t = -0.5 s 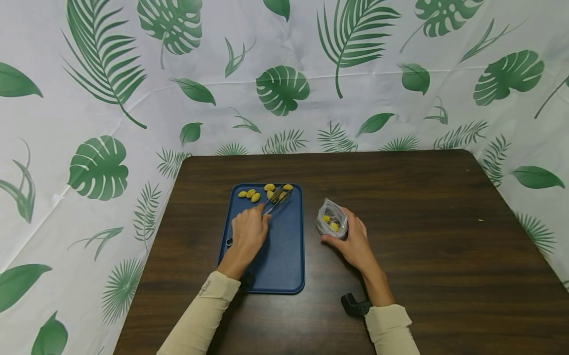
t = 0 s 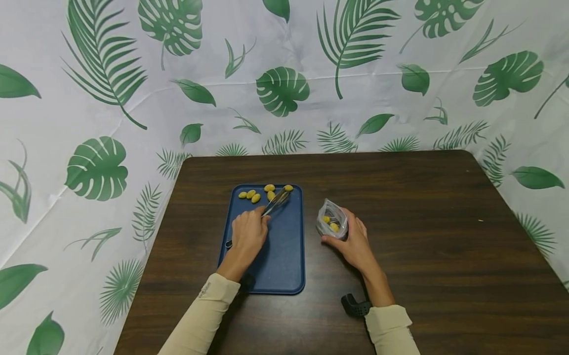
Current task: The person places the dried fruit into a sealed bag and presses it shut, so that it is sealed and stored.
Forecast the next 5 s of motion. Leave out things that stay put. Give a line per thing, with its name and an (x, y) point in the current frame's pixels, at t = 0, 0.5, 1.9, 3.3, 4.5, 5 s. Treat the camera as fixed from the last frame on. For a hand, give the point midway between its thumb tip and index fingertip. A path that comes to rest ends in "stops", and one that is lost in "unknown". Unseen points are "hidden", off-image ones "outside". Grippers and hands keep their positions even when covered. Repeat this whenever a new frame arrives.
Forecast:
metal tongs: (262, 214) (260, 214) (253, 209) (269, 214) (285, 217) (289, 219)
yellow dried fruit: (283, 194) (282, 192) (278, 183) (299, 192) (317, 195) (323, 198)
left hand: (271, 211) (269, 209) (263, 204) (281, 211) (297, 214) (302, 217)

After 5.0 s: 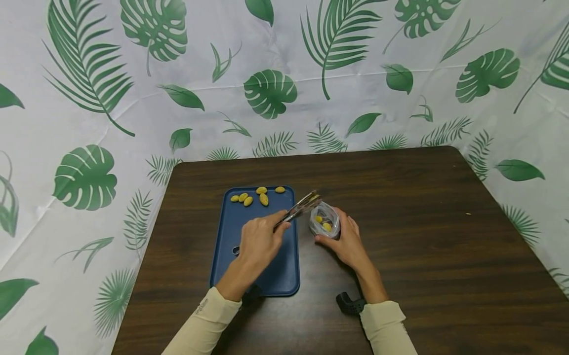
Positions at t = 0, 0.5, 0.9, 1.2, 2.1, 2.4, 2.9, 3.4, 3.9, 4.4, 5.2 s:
metal tongs: (280, 220) (287, 222) (289, 224) (291, 224) (289, 223) (284, 222) (271, 220) (263, 220) (256, 219) (249, 217) (245, 214)
yellow dried fruit: (314, 198) (319, 203) (323, 205) (323, 205) (324, 223) hidden hidden hidden hidden hidden hidden
left hand: (293, 217) (299, 221) (302, 223) (303, 223) (299, 220) (293, 220) (284, 218) (275, 216) (267, 214) (261, 212) (255, 209)

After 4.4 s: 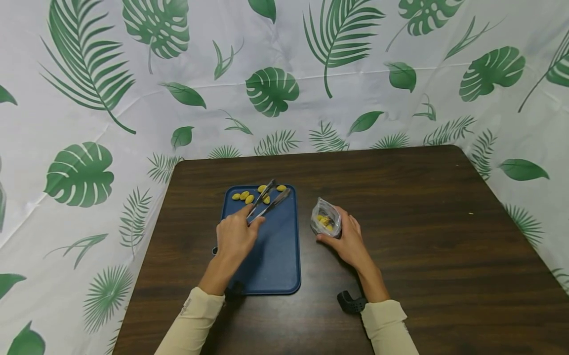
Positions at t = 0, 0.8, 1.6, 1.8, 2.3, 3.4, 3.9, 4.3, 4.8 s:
metal tongs: (251, 215) (246, 212) (244, 214) (244, 214) (243, 216) (239, 213) stops
yellow dried fruit: (266, 198) (266, 198) (266, 198) (266, 198) (264, 194) (262, 191) stops
left hand: (262, 211) (256, 208) (253, 210) (253, 211) (252, 211) (248, 208) stops

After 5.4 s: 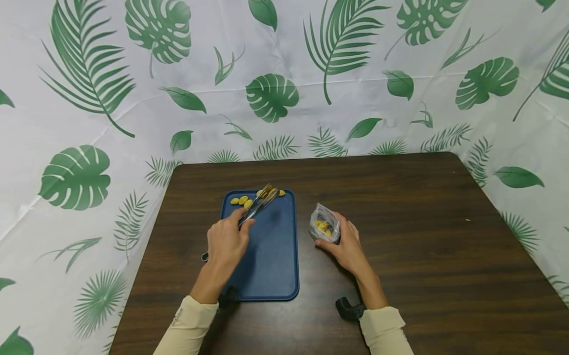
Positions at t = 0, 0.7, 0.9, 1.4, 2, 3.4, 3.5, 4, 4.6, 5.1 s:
metal tongs: (244, 219) (248, 221) (250, 221) (254, 222) (259, 224) (271, 227) (273, 227) (276, 228) (282, 229) (287, 230)
yellow dried fruit: (271, 193) (278, 195) (281, 196) (285, 197) (291, 200) (304, 204) (305, 205) (310, 205) (315, 207) (321, 211)
left hand: (253, 215) (258, 217) (261, 218) (265, 220) (269, 222) (281, 226) (282, 226) (287, 227) (292, 229) (298, 230)

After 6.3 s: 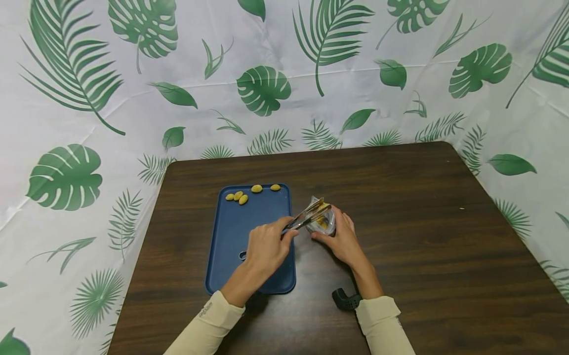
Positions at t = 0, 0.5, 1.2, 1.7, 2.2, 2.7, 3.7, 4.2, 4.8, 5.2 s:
metal tongs: (288, 226) (285, 224) (280, 221) (265, 219) (257, 219) (248, 218) (232, 216) (228, 216) stops
yellow dried fruit: (323, 206) (324, 212) (325, 221) stops

